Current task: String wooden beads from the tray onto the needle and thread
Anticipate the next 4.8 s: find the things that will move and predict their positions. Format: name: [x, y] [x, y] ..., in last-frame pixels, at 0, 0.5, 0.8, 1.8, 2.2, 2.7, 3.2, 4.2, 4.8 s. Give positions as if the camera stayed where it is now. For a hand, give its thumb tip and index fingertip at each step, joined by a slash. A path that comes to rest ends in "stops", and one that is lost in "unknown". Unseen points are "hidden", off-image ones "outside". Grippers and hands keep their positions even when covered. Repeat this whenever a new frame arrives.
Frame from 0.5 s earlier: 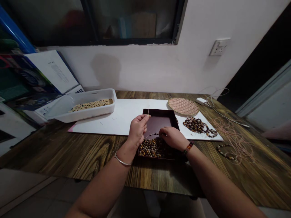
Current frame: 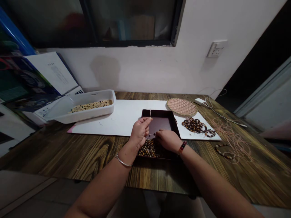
beading thread with needle tip and strung beads: [151, 134] [151, 135] [154, 134] [158, 133] stops
brown wooden bead: hidden hidden [159, 127] [158, 124] [155, 121] [155, 121] [155, 121] [156, 121] [154, 121]
left hand: [153, 118]/[150, 120] [154, 118]/[150, 121] [153, 118]/[151, 122] [161, 124]/[158, 127] [155, 121]/[156, 123] [155, 121]/[156, 122] [156, 121]/[156, 122] [155, 120]/[158, 122] [152, 119]/[154, 121]
right hand: [158, 137]/[157, 138] [158, 138]/[157, 140] [161, 128]/[159, 127] [158, 125]/[157, 124] [164, 122]/[161, 122] [164, 125]/[158, 124] [163, 127]/[158, 125] [161, 124]/[159, 127] [160, 126]/[157, 127]

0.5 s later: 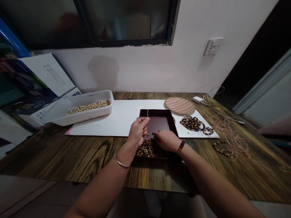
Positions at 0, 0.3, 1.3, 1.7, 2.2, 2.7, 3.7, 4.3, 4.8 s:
beading thread with needle tip and strung beads: [149, 134] [152, 133] stops
brown wooden bead: hidden [157, 127] [155, 123] [153, 120] stops
left hand: [151, 117]/[147, 121] [151, 117]/[149, 122] [158, 123]/[156, 127] [153, 120]/[154, 122] [152, 121]/[153, 122] [153, 121]/[154, 121] [153, 119]/[156, 121] [149, 119]/[152, 121] [152, 120]/[154, 122]
right hand: [156, 138]/[155, 139] [158, 128]/[157, 126] [156, 124]/[155, 124] [162, 121]/[159, 121] [162, 124]/[156, 123] [161, 126]/[155, 125] [159, 123]/[157, 126] [158, 125]/[155, 127] [159, 125]/[156, 128]

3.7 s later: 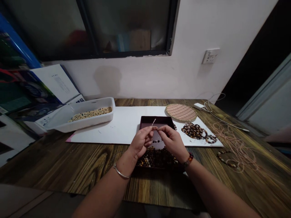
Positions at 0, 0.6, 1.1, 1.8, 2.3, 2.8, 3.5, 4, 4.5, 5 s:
beading thread with needle tip and strung beads: [156, 141] [155, 141] [155, 141] [155, 141] [155, 141] [155, 141] [156, 141] [157, 141] [157, 142] [157, 131]
right hand: [159, 131]/[158, 134] [159, 133]/[155, 135] [159, 133]/[156, 136] [159, 134]/[154, 134] [156, 134]/[155, 137] [158, 132]/[154, 132] [158, 129]/[157, 129] [161, 129]/[160, 128] [160, 129]/[161, 130] [163, 126]/[165, 128]

